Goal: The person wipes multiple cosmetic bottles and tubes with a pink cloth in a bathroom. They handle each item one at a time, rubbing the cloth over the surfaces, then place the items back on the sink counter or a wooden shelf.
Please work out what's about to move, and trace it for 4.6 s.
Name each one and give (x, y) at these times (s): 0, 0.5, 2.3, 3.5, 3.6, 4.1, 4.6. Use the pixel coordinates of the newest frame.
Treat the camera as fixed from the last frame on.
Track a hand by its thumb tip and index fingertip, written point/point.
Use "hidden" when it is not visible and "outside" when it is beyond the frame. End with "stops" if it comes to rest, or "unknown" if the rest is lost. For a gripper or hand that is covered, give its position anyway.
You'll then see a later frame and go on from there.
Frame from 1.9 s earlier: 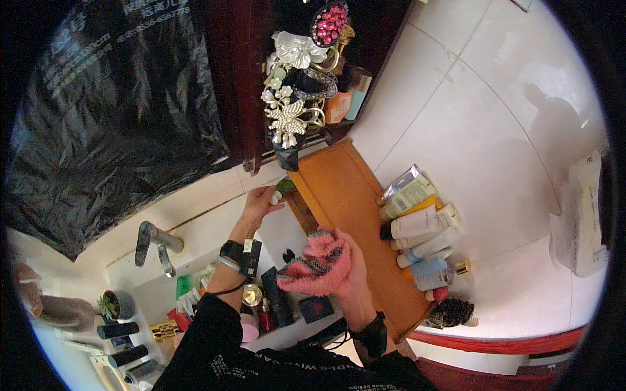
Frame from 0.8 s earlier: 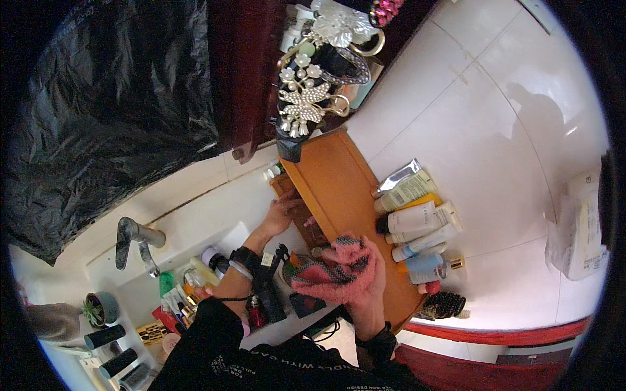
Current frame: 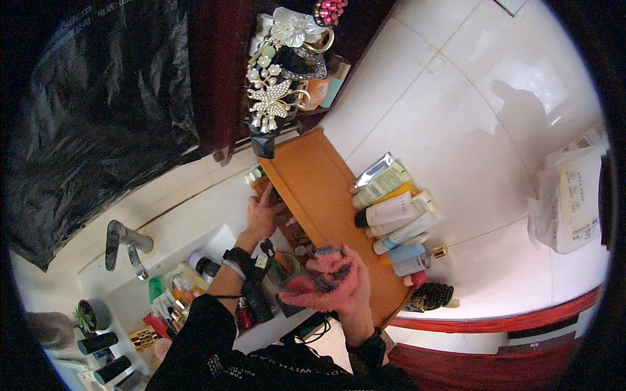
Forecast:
pink cleaning cloth: (321, 281) (318, 277) (240, 326) (290, 316) (286, 313) (289, 321) (316, 298)
small dark cosmetic tube: hidden hidden (212, 324) (228, 300) (228, 302) hidden hidden
left hand: (278, 217)/(282, 205) (271, 209)/(276, 199) (218, 330)/(208, 316) (228, 307)/(226, 299) (229, 308)/(226, 301) (274, 296)/(276, 289) (299, 285)/(295, 280)
right hand: (349, 247)/(334, 261) (342, 246)/(329, 255) (227, 312)/(212, 306) (306, 289)/(289, 281) (301, 285)/(287, 279) (298, 304)/(278, 288) (353, 264)/(335, 262)

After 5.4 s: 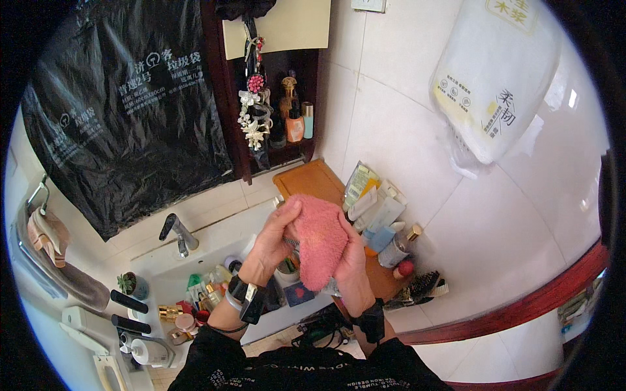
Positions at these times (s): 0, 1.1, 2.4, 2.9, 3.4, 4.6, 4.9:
pink cleaning cloth: (318, 239) (327, 242) (309, 254) (291, 266) stops
clear jar with black lid: hidden hidden (288, 243) (271, 251) (267, 254) (269, 250) (265, 247)
left hand: (296, 204)/(305, 201) (287, 147)/(269, 132) (294, 258)/(287, 223) (277, 270)/(270, 234) (264, 264)/(265, 232) (253, 249)/(271, 238) (246, 247)/(269, 235)
right hand: (341, 214)/(322, 207) (344, 219)/(330, 215) (297, 255)/(298, 252) (280, 262)/(282, 253) (282, 258)/(283, 244) (282, 260)/(283, 248) (282, 262)/(286, 256)

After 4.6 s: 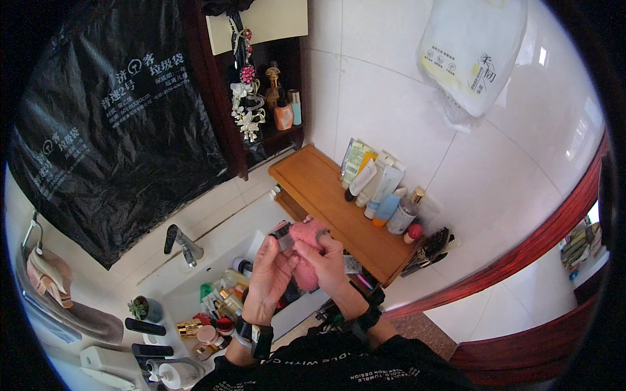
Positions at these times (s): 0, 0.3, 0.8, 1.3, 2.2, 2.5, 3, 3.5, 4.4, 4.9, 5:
pink cleaning cloth: (307, 248) (309, 249) (306, 254) (303, 254) (305, 247) (301, 248) (292, 244) (288, 246) (296, 251) (292, 250) (288, 252)
clear jar with black lid: (284, 238) (280, 234) (280, 237) (274, 234) (283, 242) (278, 244) (270, 235) (264, 239) stops
left hand: (269, 239)/(283, 225) (262, 238)/(282, 222) (269, 242)/(279, 231) (261, 239)/(269, 223) (268, 243)/(278, 225) (268, 242)/(278, 228) (253, 239)/(271, 222) (221, 244)/(260, 219) (237, 244)/(253, 216) (247, 244)/(266, 221) (243, 243)/(268, 224)
right hand: (299, 245)/(297, 233) (299, 247)/(301, 241) (294, 244)/(298, 241) (291, 250)/(294, 242) (293, 240)/(294, 230) (287, 246)/(291, 237) (278, 259)/(279, 244) (276, 262)/(275, 248) (281, 251)/(284, 237) (277, 260)/(280, 252) (275, 263)/(277, 253)

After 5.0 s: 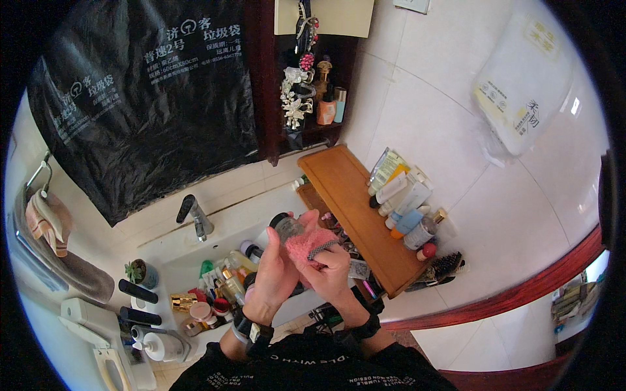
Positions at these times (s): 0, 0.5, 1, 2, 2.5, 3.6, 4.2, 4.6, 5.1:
pink cleaning cloth: (311, 245) (310, 244) (310, 247) (279, 269) (263, 255) (317, 270) (314, 274) (320, 265) (335, 237)
clear jar with black lid: (286, 228) (283, 229) (272, 241) (253, 257) (247, 261) (253, 280) (253, 281) hidden hidden
left hand: (268, 228)/(297, 213) (267, 229)/(297, 217) (286, 251)/(273, 224) (267, 268)/(247, 228) (264, 272)/(249, 232) (281, 302)/(275, 283) (282, 299)/(286, 283) (284, 296)/(279, 269) (319, 189)/(314, 165)
right hand: (296, 253)/(300, 244) (297, 254)/(300, 245) (301, 247)/(302, 236) (279, 263)/(269, 254) (267, 267)/(259, 260) (328, 248)/(319, 241) (323, 254)/(314, 247) (329, 243)/(320, 237) (349, 213)/(336, 207)

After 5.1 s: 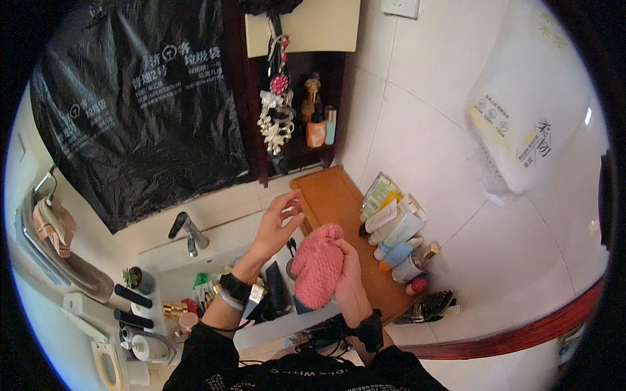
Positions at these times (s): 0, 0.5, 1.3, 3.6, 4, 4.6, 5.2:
pink cleaning cloth: (318, 265) (337, 263) (341, 256) (232, 296) (243, 299) (236, 296) (247, 296)
orange bottle with black pump: (316, 132) (316, 133) (327, 160) (203, 292) (216, 301) (207, 300) (219, 309)
left hand: (302, 215)/(299, 191) (321, 145)/(305, 128) (324, 160)/(325, 150) (211, 300)/(213, 276) (224, 302)/(219, 279) (219, 301)/(214, 284) (218, 303)/(231, 294)
right hand: (334, 241)/(321, 235) (351, 244)/(343, 237) (357, 237)/(346, 229) (231, 303)/(224, 293) (241, 298)/(238, 291) (236, 301)/(225, 285) (232, 298)/(234, 284)

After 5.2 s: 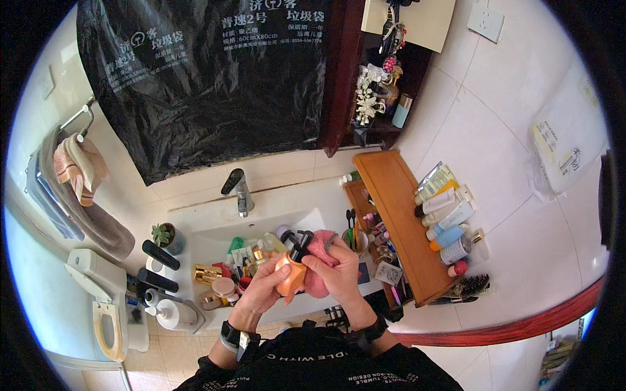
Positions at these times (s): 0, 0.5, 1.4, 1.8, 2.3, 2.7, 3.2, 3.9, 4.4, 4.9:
pink cleaning cloth: (320, 259) (311, 250) (311, 278) (325, 253) (321, 247) (303, 248) (307, 259) (285, 259) (307, 277) (329, 273)
orange bottle with black pump: (291, 272) (277, 255) (290, 272) (286, 262) (288, 268) (283, 263) (279, 261) (275, 246) (278, 233) (270, 281)
left hand: (285, 265)/(297, 257) (293, 259)/(277, 242) (290, 268)/(287, 247) (296, 273)/(284, 244) (296, 280)/(288, 251) (277, 251)/(292, 240) (264, 249)/(286, 240) (256, 238)/(284, 233) (250, 228)/(270, 212) (271, 274)/(261, 261)
right hand: (304, 260)/(307, 246) (299, 258)/(299, 244) (304, 264)/(293, 246) (311, 249)/(315, 236) (308, 249)/(316, 232) (303, 258)/(296, 246) (305, 256)/(297, 242) (289, 275)/(281, 265) (305, 252)/(296, 242) (340, 245)/(330, 236)

